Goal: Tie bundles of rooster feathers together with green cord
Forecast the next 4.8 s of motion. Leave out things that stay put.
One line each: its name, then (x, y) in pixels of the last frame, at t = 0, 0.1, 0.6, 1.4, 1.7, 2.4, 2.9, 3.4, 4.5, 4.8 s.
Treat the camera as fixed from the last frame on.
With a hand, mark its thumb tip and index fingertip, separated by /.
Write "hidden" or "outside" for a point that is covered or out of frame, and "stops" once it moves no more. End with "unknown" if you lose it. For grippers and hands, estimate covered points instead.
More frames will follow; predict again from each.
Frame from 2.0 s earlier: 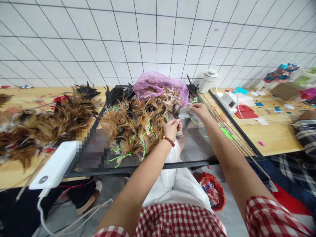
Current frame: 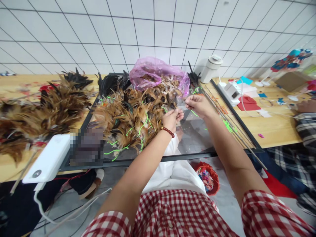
small bunch of brown and dark rooster feathers: (175, 103) (175, 102) (176, 101) (177, 103) (176, 103) (179, 105) (179, 104) (178, 104) (204, 116) (196, 110)
left hand: (178, 109)/(180, 110) (179, 108)/(180, 110) (179, 110)/(181, 111) (182, 111)/(183, 113) (179, 110)/(181, 111) (182, 113)/(183, 115) (182, 112)/(184, 114) (181, 111)/(183, 112) (194, 122)/(195, 127) (192, 116)/(193, 122)
right hand: (182, 100)/(186, 102) (182, 103)/(186, 101) (181, 107)/(188, 105) (200, 99)/(199, 100) (189, 101)/(192, 103) (182, 110)/(183, 110) (204, 109)/(204, 111) (192, 101)/(194, 101) (179, 94)/(180, 91) (179, 93)/(180, 94)

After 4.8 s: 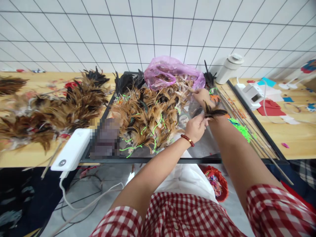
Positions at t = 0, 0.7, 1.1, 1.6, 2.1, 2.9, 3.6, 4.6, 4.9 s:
small bunch of brown and dark rooster feathers: (212, 113) (183, 102) (183, 101) (199, 105) (185, 98) (194, 102) (199, 110) (187, 102) (194, 104)
left hand: (207, 119)/(207, 124) (185, 108)/(189, 110) (187, 106)/(189, 109) (194, 113)/(195, 118) (186, 104)/(189, 107) (189, 110)/(191, 112) (194, 110)/(196, 113) (188, 109)/(190, 111) (192, 112)/(194, 115)
right hand: (192, 94)/(193, 94) (202, 106)/(199, 106) (204, 105)/(201, 106) (202, 110)/(198, 111) (193, 107)/(190, 105) (199, 108)/(196, 108) (215, 99)/(210, 97) (197, 108)/(194, 110) (197, 107)/(193, 109)

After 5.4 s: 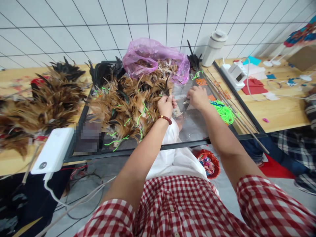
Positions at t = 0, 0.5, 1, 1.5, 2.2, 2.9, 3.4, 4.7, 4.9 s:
small bunch of brown and dark rooster feathers: (168, 89) (176, 89) (167, 87) stops
left hand: (171, 96)/(174, 97) (178, 97)/(179, 99) (170, 91)/(172, 94) (171, 91)/(172, 95) (171, 91)/(172, 95) (176, 92)/(175, 97) (169, 91)/(171, 96) (173, 96)/(174, 99) (173, 94)/(174, 98)
right hand: (189, 95)/(187, 96) (179, 86)/(184, 89) (187, 93)/(185, 93) (180, 91)/(182, 94) (187, 96)/(184, 97) (177, 97)/(172, 98) (184, 101)/(181, 101) (179, 115)/(178, 115) (177, 114)/(178, 114)

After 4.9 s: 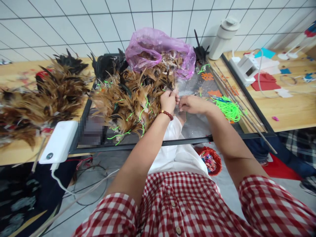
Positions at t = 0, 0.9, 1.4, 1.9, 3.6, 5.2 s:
small bunch of brown and dark rooster feathers: (171, 82) (179, 84) (183, 85) (187, 81) (175, 86) (172, 85)
left hand: (176, 89)/(177, 93) (186, 89)/(185, 95) (191, 91)/(187, 98) (190, 89)/(188, 97) (178, 93)/(180, 96) (177, 98)/(178, 100)
right hand: (180, 109)/(181, 110) (182, 80)/(186, 87) (185, 90)/(187, 95) (179, 89)/(187, 92) unknown

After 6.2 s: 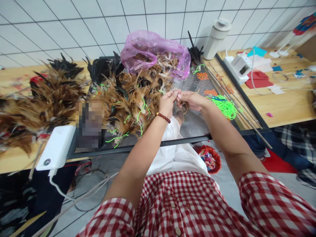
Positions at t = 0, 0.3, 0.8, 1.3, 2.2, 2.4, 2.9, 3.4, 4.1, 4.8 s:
right hand: (174, 97)/(180, 102) (185, 82)/(187, 82) (185, 80)/(185, 82) (182, 93)/(175, 89) (181, 88)/(186, 90) (179, 97)/(186, 99) (183, 93)/(185, 92) (177, 77)/(181, 76) (182, 93)/(184, 95) (180, 93)/(184, 93)

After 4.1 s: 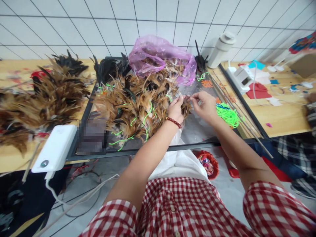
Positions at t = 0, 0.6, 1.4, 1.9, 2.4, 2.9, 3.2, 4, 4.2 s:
left hand: (184, 94)/(185, 96) (192, 98)/(191, 101) (187, 97)/(187, 100) (183, 97)/(183, 99) (185, 96)/(185, 99) (193, 100)/(193, 103) (193, 100)/(193, 103) (187, 96)/(186, 97) (183, 97)/(183, 99)
right hand: (190, 98)/(190, 100) (188, 99)/(191, 99) (185, 76)/(187, 76) (195, 97)/(194, 96) (200, 90)/(198, 90) (192, 100)/(188, 93) (187, 87)/(187, 87) (182, 98)/(187, 102) (186, 105)/(187, 105)

